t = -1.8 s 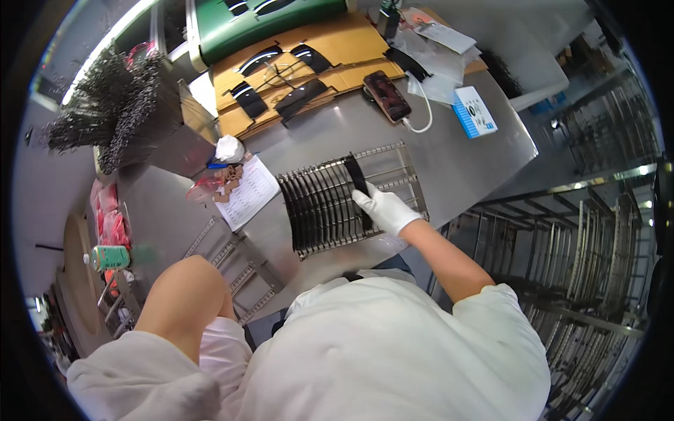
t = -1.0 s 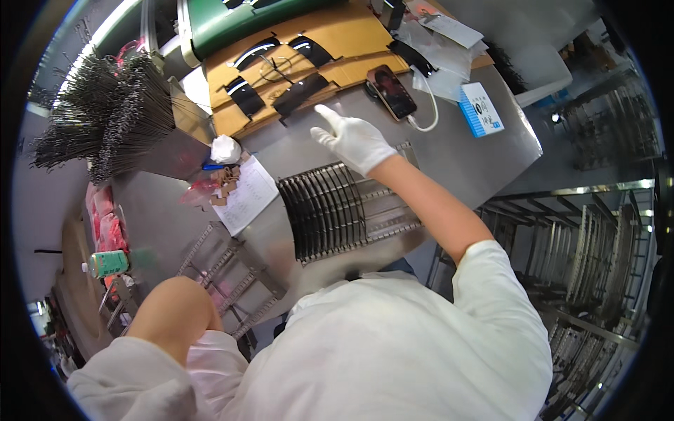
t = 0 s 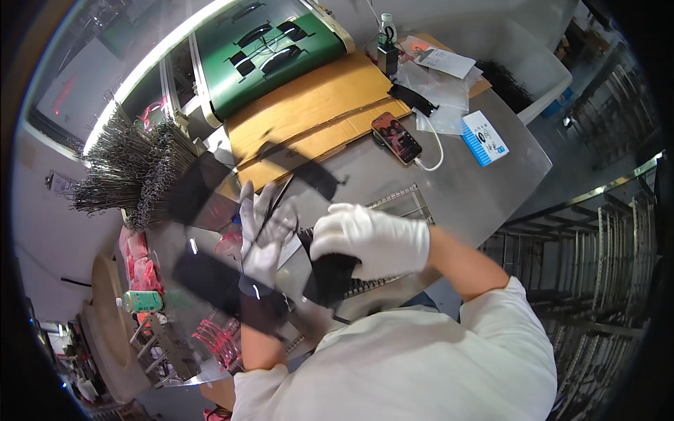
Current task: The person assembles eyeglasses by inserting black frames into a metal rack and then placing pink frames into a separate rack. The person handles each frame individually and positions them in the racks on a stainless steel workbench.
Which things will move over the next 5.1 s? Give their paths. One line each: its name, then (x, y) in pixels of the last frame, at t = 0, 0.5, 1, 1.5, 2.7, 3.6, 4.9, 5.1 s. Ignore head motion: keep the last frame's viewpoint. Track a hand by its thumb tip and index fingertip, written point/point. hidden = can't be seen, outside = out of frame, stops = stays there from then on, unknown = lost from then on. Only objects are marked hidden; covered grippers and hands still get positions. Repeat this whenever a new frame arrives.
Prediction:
black cross-and-ring lens sprue: (263, 221) (372, 255) (262, 261) (279, 265) (302, 270) (274, 292) (309, 315) (198, 263)
black curved lens: (330, 274) (361, 225) (386, 230) (388, 255) hidden hidden hidden hidden
black curved lens: (303, 171) (285, 182) (270, 191) (278, 186) (383, 234) hidden hidden hidden
black curved lens: (197, 187) (180, 212) (167, 234) (193, 230) (270, 195) (389, 227) (390, 246) (390, 246)
black curved lens: (226, 289) (237, 327) (247, 353) (248, 347) (221, 293) (204, 245) (404, 197) (411, 220)
left hand: (274, 237)/(250, 187) (346, 218)/(325, 179) (225, 238)/(239, 215) (250, 222)/(267, 220) (280, 272)/(306, 225) (227, 275)/(291, 259) (302, 297)/(313, 289) (164, 274)/(184, 222)
right hand: (347, 256)/(317, 243) (342, 240)/(337, 203) (380, 237)/(375, 224) (367, 246)/(382, 196) (367, 239)/(385, 194) (387, 235)/(386, 234) (403, 224)/(395, 197) (411, 223)/(402, 226)

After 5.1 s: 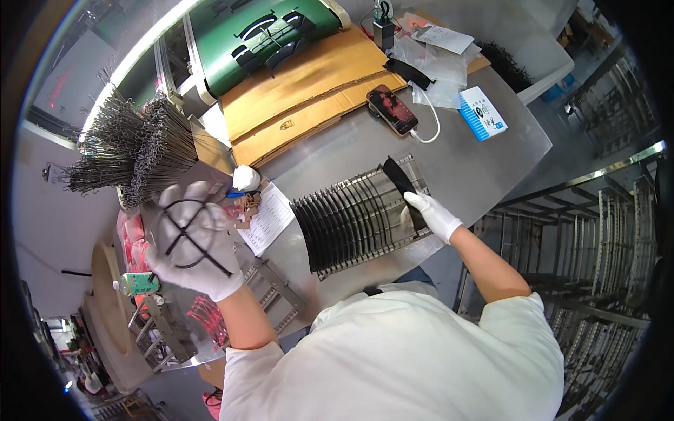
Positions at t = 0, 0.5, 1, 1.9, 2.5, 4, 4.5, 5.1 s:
black cross-and-ring lens sprue: (184, 232) (115, 280) hidden hidden hidden hidden hidden hidden
black curved lens: (404, 189) (379, 212) (388, 208) hidden hidden hidden hidden hidden
black cross-and-ring lens sprue: (270, 40) (270, 40) (270, 40) (279, 39) (263, 166) (286, 244) (251, 249) (281, 235)
black curved lens: (284, 55) (284, 55) (284, 55) (303, 55) (341, 170) (393, 211) (393, 211) hidden
black curved lens: (298, 22) (298, 22) (298, 22) (306, 25) (257, 104) (319, 163) (414, 184) (401, 208)
black curved lens: (256, 26) (256, 26) (256, 26) (259, 31) (173, 186) (184, 199) (197, 158) (242, 151)
black curved lens: (245, 59) (245, 59) (245, 59) (253, 63) (277, 270) (226, 320) (171, 292) (198, 271)
left hand: (151, 244)/(173, 192) (110, 307)/(94, 253) (313, 112)/(311, 89) (253, 258)/(260, 251) (278, 183)/(241, 154) (271, 215)/(281, 190) (228, 271)/(244, 187) (252, 239)/(282, 181)
right hand: (405, 193)/(397, 197) (372, 207)/(388, 188) (393, 173)/(407, 150) (299, 65)/(302, 57) (359, 210)/(353, 159) (362, 218)/(375, 146) (413, 180)/(401, 175) (388, 196)/(400, 161)

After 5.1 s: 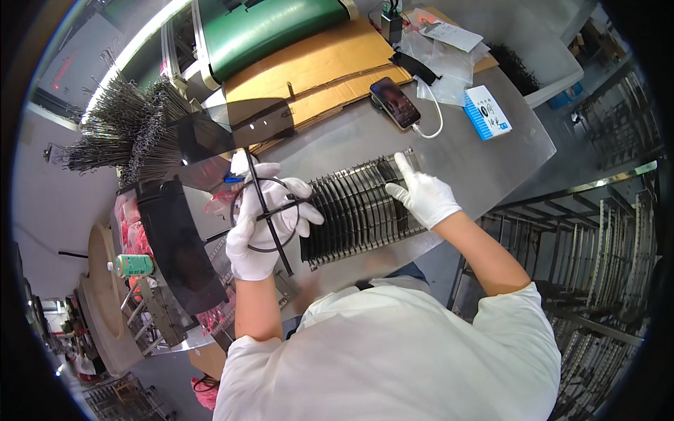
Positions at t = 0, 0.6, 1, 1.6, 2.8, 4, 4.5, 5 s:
black cross-and-ring lens sprue: (265, 215) (272, 260) (272, 252) (285, 246) hidden hidden hidden hidden
black curved lens: (234, 128) (396, 156) (405, 184) (403, 197) hidden hidden hidden hidden
black curved lens: (181, 247) (199, 197) (204, 197) (215, 192) (411, 180) hidden hidden hidden
pink eyeglass frame with curved sprue: hidden hidden hidden hidden hidden (182, 193) (176, 204) (204, 337)
pink eyeglass frame: hidden hidden hidden hidden hidden (186, 178) (174, 179) (221, 301)
left hand: (241, 221)/(278, 165) (228, 241)/(312, 239) (230, 230)/(302, 226) (251, 216)/(321, 235) (127, 84)/(193, 16) (178, 199)/(178, 207) (163, 205)/(166, 207) (189, 317)/(199, 315)
right hand: (386, 188)/(402, 154) (401, 188)/(390, 166) (402, 181)/(400, 202) (394, 190)/(406, 171) (412, 177)/(406, 192) (388, 145)/(388, 116) (339, 165)/(328, 148) (220, 285)/(214, 277)

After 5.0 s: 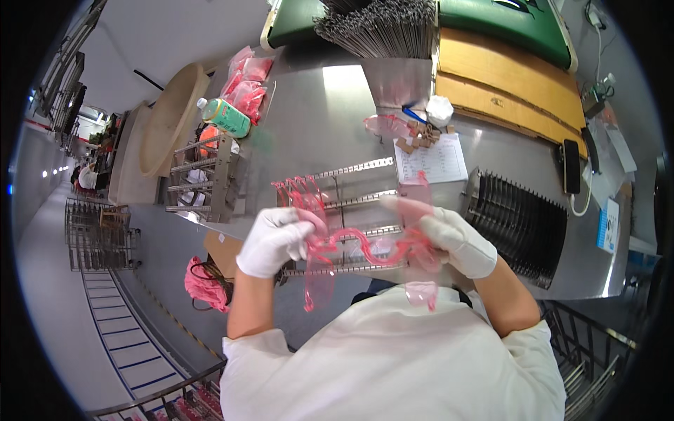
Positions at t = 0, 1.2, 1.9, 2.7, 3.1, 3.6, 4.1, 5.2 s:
pink eyeglass frame with curved sprue: (319, 258) (379, 221) (398, 171) (383, 200) (380, 201) (376, 195) (381, 190) (369, 228)
pink eyeglass frame: (419, 242) (459, 273) (464, 246) (459, 248) (453, 253) (452, 261) (456, 263) (442, 281)
left hand: (308, 221)/(316, 224) (341, 223)/(352, 253) (330, 223)/(331, 253) (351, 238)/(336, 221) (341, 234)/(335, 222) (328, 233)/(316, 228) (332, 244)/(317, 232) (309, 244)/(301, 239)
right hand: (421, 221)/(391, 202) (442, 271)/(433, 251) (447, 233)/(440, 211) (451, 232)/(434, 221) (445, 240)/(427, 226) (439, 250)/(427, 230) (442, 255)/(432, 233) (426, 278)/(417, 261)

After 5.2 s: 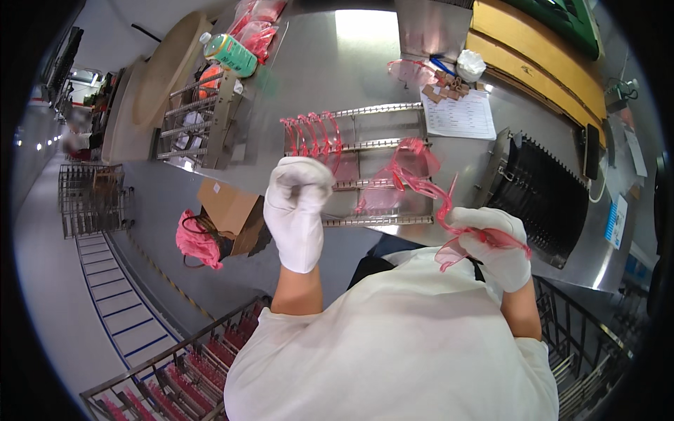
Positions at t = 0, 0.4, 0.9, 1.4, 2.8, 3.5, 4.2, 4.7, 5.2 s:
pink eyeglass frame with curved sprue: (398, 174) (389, 205) (383, 204) (376, 192) (378, 190) (408, 196) (392, 203) (400, 184) (393, 144)
pink eyeglass frame: (481, 242) (478, 267) (470, 263) (456, 256) (451, 251) (454, 251) (451, 256) (465, 229) (438, 241)
left hand: (333, 185)/(322, 178) (411, 236)/(387, 174) (398, 218)/(382, 177) (385, 197)/(368, 165) (380, 191)/(368, 163) (450, 262)/(455, 221) (435, 264)/(449, 245) (420, 256)/(419, 240) (421, 217)/(412, 179)
right hand: (461, 237)/(455, 216) (459, 256)/(449, 234) (454, 259)/(444, 234) (447, 257)/(431, 222) (437, 262)/(432, 227) (447, 258)/(433, 224) (446, 260)/(429, 229) (450, 224)/(438, 200) (432, 255)/(419, 205)

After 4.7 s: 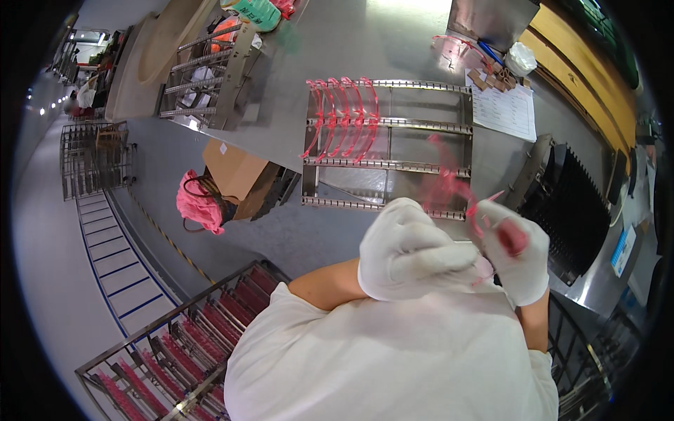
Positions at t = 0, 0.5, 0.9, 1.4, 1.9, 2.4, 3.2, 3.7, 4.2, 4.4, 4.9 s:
pink eyeglass frame with curved sprue: (444, 177) (447, 131) (383, 244) (256, 143) (336, 182) (107, 12) hidden hidden hidden hidden hidden
pink eyeglass frame: (505, 240) (479, 250) (500, 231) (431, 145) (387, 126) (383, 116) (368, 128) (375, 75) stops
slotted metal rack with pink frames: (388, 147) (388, 147) (388, 147) (388, 147) (388, 147) (388, 147) (386, 149) (372, 137) (368, 120) stops
left hand: (460, 266)/(469, 253) (463, 219)/(465, 178) (442, 234)/(446, 227) (302, 168)/(322, 171) (300, 214)/(302, 204) (95, 64)/(103, 58) (379, 209)/(377, 197) (369, 177)/(369, 152) (363, 172)/(367, 139) (361, 170)/(367, 141) (364, 176)/(367, 146)
right hand: (489, 230)/(484, 205) (470, 264)/(463, 206) (496, 201)/(459, 200) (419, 131)/(413, 109) (380, 113)/(381, 109) (368, 105)/(372, 118) (342, 124)/(320, 107) (405, 73)/(393, 60) (444, 170)/(450, 150) (445, 168)/(447, 152) (444, 173)/(449, 160)

